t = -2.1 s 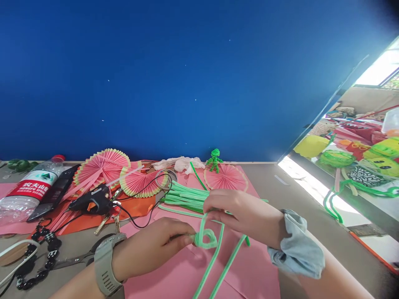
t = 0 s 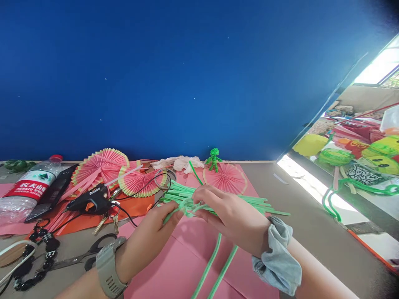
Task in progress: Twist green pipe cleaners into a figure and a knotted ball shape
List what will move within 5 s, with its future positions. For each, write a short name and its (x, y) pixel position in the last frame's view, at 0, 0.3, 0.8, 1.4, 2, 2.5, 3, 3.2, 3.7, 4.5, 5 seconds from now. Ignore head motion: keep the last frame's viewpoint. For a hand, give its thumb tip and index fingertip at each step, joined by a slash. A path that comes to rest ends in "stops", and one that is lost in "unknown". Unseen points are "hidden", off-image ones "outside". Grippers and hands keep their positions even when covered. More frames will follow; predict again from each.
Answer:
light green pipe cleaner bundle with knotted head: (186, 207) (186, 207) (191, 222) (187, 216) (181, 212) (180, 212) (179, 215) (178, 210) (185, 218) (175, 210) (178, 201)
left hand: (181, 213)/(182, 217) (180, 215)/(185, 210) (181, 230)/(191, 217) (190, 220)/(193, 222) (180, 219)/(189, 206) (172, 218)/(181, 218) (175, 214)/(177, 236) (172, 213)/(175, 230) (179, 218)/(176, 239) (174, 207)/(173, 229) (176, 203)/(173, 219)
right hand: (199, 210)/(196, 207) (199, 209)/(196, 209) (197, 211)/(198, 218) (198, 206)/(193, 199) (188, 223)/(187, 205) (186, 225)/(184, 202) (190, 211)/(181, 206) (190, 210)/(185, 204) (206, 198)/(198, 189) (189, 206)/(184, 204) (199, 216)/(197, 221)

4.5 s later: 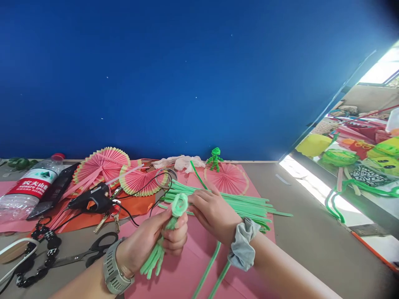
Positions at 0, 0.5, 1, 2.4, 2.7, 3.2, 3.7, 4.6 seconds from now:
light green pipe cleaner bundle with knotted head: (176, 209) (179, 201) (182, 209) (188, 216) (183, 213) (183, 213) (198, 239) (182, 201)
left hand: (175, 207)/(175, 229) (178, 202)/(174, 218) (183, 212)/(182, 219) (192, 222)/(186, 228) (187, 215)/(180, 224) (188, 216)/(177, 227) (202, 244)/(188, 253) (180, 205)/(180, 219)
right hand: (190, 206)/(185, 204) (200, 216)/(198, 221) (209, 232)/(204, 241) (207, 194)/(204, 177) (194, 217)/(190, 210) (195, 209)/(192, 213) (195, 200)/(201, 211) (191, 214)/(185, 218)

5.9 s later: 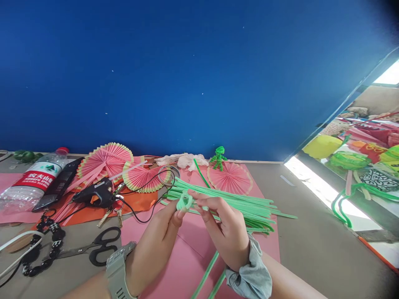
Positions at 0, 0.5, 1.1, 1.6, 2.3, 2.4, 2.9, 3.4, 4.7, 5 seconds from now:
light green pipe cleaner bundle with knotted head: (185, 203) (184, 200) (195, 220) (201, 223) (192, 214) (190, 211) (185, 204) (185, 205) (186, 209) (188, 212)
left hand: (183, 212)/(187, 219) (185, 207)/(193, 201) (195, 223)/(199, 229) (199, 225)/(205, 231) (194, 219)/(198, 209) (190, 216)/(193, 202) (181, 211)/(184, 194) (185, 215)/(186, 195) (179, 213)/(184, 203) (181, 216)/(186, 204)
right hand: (203, 209)/(197, 206) (199, 208)/(189, 210) (196, 216)/(198, 214) (198, 213)/(201, 211) (202, 204)/(199, 202) (204, 203)/(201, 197) (194, 213)/(197, 207) (196, 214)/(190, 214) (203, 220)/(203, 219) (204, 218)/(206, 221)

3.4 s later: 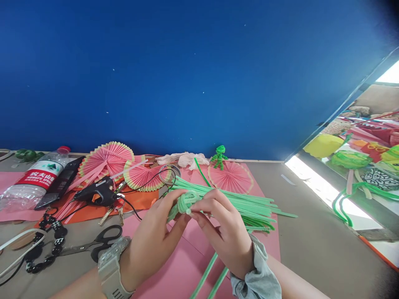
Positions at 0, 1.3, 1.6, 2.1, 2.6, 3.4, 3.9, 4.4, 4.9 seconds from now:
light green pipe cleaner bundle with knotted head: (186, 203) (187, 207) (189, 209) (193, 215) (195, 212) (191, 210) (189, 213) (189, 213) (191, 210)
left hand: (186, 213)/(187, 193) (180, 210)/(185, 200) (182, 214)/(187, 202) (183, 213)/(191, 203) (188, 213)/(197, 202) (189, 216)/(189, 204) (183, 221)/(186, 209) (184, 220)/(187, 210) (192, 221)/(199, 204)
right hand: (197, 212)/(191, 212) (204, 218)/(204, 216) (205, 216)/(207, 219) (202, 221)/(209, 219) (195, 219)/(207, 208) (207, 219)/(200, 221) (195, 224)/(193, 219) (199, 220)/(194, 222) (203, 209)/(200, 212)

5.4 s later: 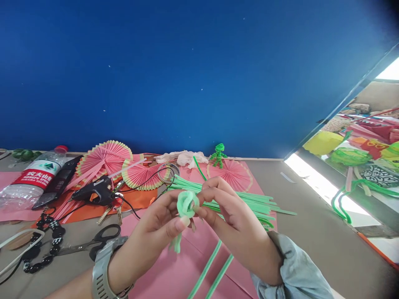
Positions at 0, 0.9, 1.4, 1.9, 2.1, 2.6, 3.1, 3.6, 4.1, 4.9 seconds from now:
left hand: (187, 215)/(193, 198) (180, 207)/(186, 195) (185, 207)/(194, 199) (181, 202)/(191, 217) (181, 202)/(191, 212) (183, 202)/(192, 205) (181, 205)/(191, 216) (184, 205)/(191, 221) (183, 205)/(190, 222) (178, 201)/(186, 231)
right hand: (197, 206)/(195, 209) (196, 209)/(193, 213) (195, 206)/(194, 210) (200, 207)/(191, 207) (201, 206)/(189, 210) (200, 210)/(187, 211) (193, 215)/(185, 210) (197, 210)/(197, 218) (200, 212)/(195, 219) (199, 214)/(195, 219)

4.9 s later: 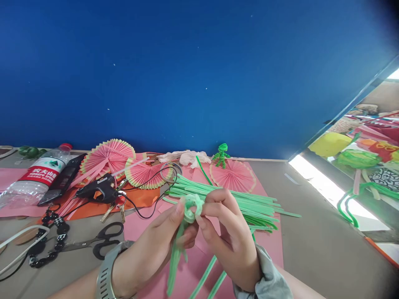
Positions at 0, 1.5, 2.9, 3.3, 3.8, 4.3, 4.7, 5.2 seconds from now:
left hand: (182, 201)/(190, 232) (193, 214)/(200, 202) (186, 203)/(192, 224) (183, 201)/(193, 217) (179, 199)/(189, 213) (185, 202)/(191, 220) stops
right hand: (203, 214)/(199, 220) (209, 216)/(201, 217) (208, 212)/(194, 211) (205, 210)/(196, 208) (206, 216)/(194, 211) (204, 211)/(198, 221) (201, 212)/(199, 221) (200, 209)/(206, 217)

